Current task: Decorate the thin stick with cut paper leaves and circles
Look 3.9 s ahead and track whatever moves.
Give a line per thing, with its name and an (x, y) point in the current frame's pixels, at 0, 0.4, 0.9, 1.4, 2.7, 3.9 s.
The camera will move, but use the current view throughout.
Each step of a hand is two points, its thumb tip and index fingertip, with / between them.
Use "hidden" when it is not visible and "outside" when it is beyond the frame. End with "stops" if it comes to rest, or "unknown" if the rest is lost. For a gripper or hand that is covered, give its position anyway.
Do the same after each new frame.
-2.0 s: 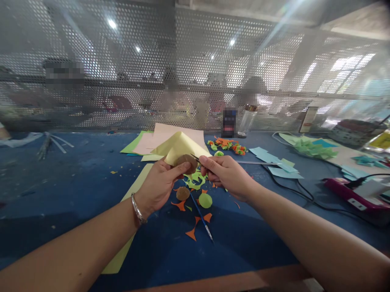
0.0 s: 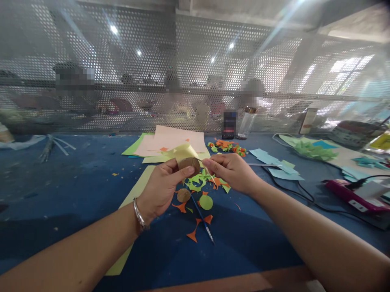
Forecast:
left hand: (197, 167)/(197, 161) (198, 172)/(199, 162) (199, 170)/(199, 163) (200, 172)/(201, 166) (202, 174)/(202, 167) (202, 175)/(202, 166)
right hand: (203, 162)/(215, 177) (204, 164)/(218, 176) (206, 163)/(220, 175) (207, 164)/(224, 175) stops

